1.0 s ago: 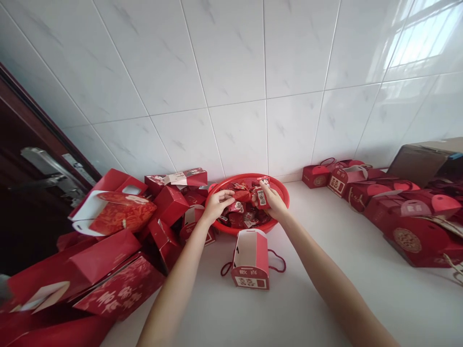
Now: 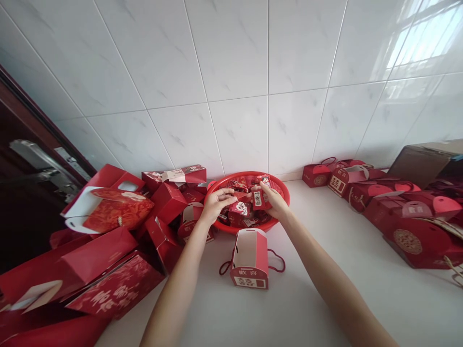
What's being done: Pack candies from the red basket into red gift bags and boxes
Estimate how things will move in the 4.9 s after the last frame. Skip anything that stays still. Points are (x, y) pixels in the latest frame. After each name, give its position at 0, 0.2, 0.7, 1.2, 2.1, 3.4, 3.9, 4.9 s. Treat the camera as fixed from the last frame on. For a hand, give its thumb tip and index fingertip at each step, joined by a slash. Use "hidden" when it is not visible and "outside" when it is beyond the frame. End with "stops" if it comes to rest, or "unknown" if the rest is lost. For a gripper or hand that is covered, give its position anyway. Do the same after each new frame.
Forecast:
handful of red wrapped candies: (259, 198) (260, 199) (254, 203) (271, 197) (273, 194) (244, 200) (248, 222) (250, 247)
left hand: (238, 198)/(234, 193) (236, 196)/(231, 191) (246, 193)/(243, 191) (239, 192)/(240, 192) (240, 205)/(245, 198) (237, 202)/(233, 195) (243, 240)/(235, 238) (225, 243)/(236, 243)
right hand: (256, 179)/(253, 189) (252, 185)/(253, 191) (249, 199)/(249, 193) (265, 182)/(268, 181) (269, 180)/(275, 182) (244, 194)/(247, 191) (250, 215)/(250, 221) (248, 239)/(239, 242)

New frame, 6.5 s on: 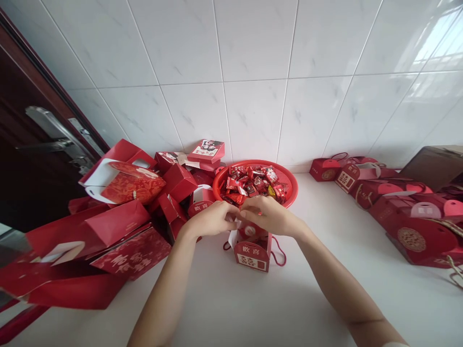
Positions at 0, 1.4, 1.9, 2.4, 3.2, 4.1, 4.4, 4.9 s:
small red gift box with cord handles: (253, 248) hidden (260, 226) (260, 226) (262, 251) (262, 250) (259, 245) (259, 243)
right hand: (244, 213)/(246, 220) (255, 205)/(254, 208) (255, 205)/(257, 212) (264, 222)/(261, 227) (262, 231)/(260, 225) (277, 223)/(277, 235) (273, 228)/(283, 244) (273, 227)/(271, 231)

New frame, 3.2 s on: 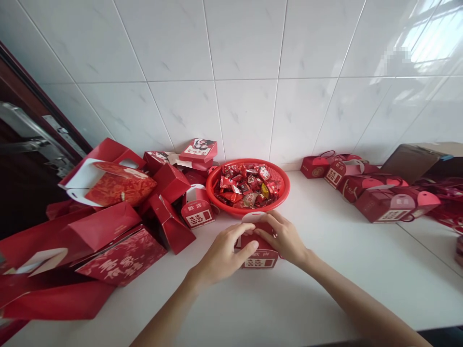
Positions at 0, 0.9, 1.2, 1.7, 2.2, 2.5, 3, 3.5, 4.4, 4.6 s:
small red gift box with cord handles: (258, 247) (257, 246) (255, 241) (255, 239) (256, 239) (255, 240) (256, 241) (256, 242) (271, 242) (280, 239)
left hand: (255, 241)/(258, 229) (253, 235)/(253, 230) (249, 230)/(248, 227) (248, 228)/(247, 222) (229, 228)/(231, 216) (230, 224)/(230, 226) (230, 232)/(229, 233) (228, 222)/(231, 215) (269, 234)/(267, 212) (275, 237)/(273, 217)
right hand: (257, 227)/(255, 222) (271, 219)/(271, 231) (268, 224)/(277, 239) (267, 223)/(265, 226) (255, 229)/(258, 231) (257, 230)/(258, 232) (257, 230)/(257, 233) (252, 226)/(261, 231) (266, 217)/(275, 224) (277, 212)/(284, 220)

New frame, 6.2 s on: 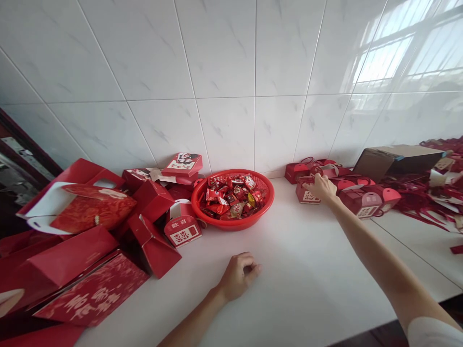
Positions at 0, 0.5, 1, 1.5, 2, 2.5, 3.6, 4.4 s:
small red gift box with cord handles: (309, 190) (304, 184) (304, 180) stops
red floral gift bag with white characters: (94, 291) (94, 291) (94, 291) (94, 291) (94, 291) (78, 282) (170, 333) (224, 301)
left hand: (261, 266)/(251, 278) (260, 267)/(251, 278) (259, 268)/(251, 278) (256, 272)/(253, 279) (63, 231)/(69, 223) (27, 272)/(27, 269) outside/(178, 313) outside/(231, 303)
right hand: (303, 184)/(312, 180) (302, 183)/(308, 178) (294, 180)/(308, 174) (259, 222)/(258, 226) (242, 296)/(237, 305) (242, 293)/(237, 302) (240, 293)/(237, 301) (240, 281)/(226, 265)

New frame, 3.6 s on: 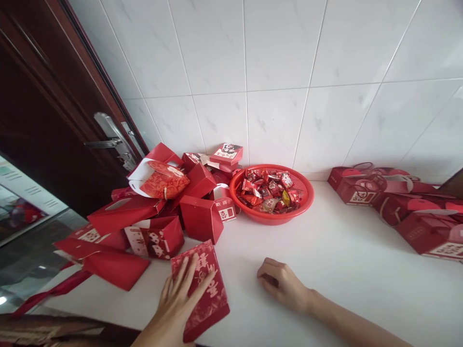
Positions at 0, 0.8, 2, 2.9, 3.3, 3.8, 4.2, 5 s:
red floral gift bag with white characters: (201, 287) (247, 280) (261, 241) stops
left hand: (179, 336)/(209, 274) (227, 322)/(255, 285) (259, 214)/(260, 221) (265, 194)/(274, 188) (271, 186)/(274, 184) (278, 202)/(277, 200) (270, 185)/(271, 179) (270, 204)/(279, 202)
right hand: (263, 280)/(259, 286) (265, 269)/(254, 250) (280, 203)/(278, 209) (278, 180)/(282, 183) (278, 173)/(277, 180) (290, 180)/(290, 177) (287, 179)/(288, 178) (286, 180)/(285, 181)

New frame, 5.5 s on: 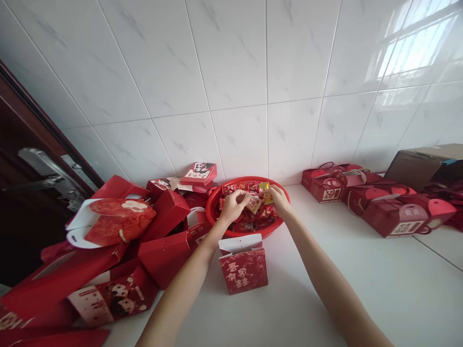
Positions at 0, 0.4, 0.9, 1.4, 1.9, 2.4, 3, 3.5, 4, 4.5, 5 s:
left hand: (250, 198)/(250, 198) (253, 196)/(247, 198) (247, 212)/(254, 210) (254, 216)/(257, 217) (250, 194)/(251, 192) (248, 205)/(254, 202) (248, 225)/(249, 225) (248, 225)/(245, 227) (249, 226)/(246, 227) (249, 226)/(249, 224) (257, 201)/(249, 198)
right hand: (266, 190)/(264, 191) (253, 197)/(256, 196) (264, 186)/(269, 188) (264, 186)/(270, 186) (258, 192)/(260, 191) (258, 193)/(264, 189) stops

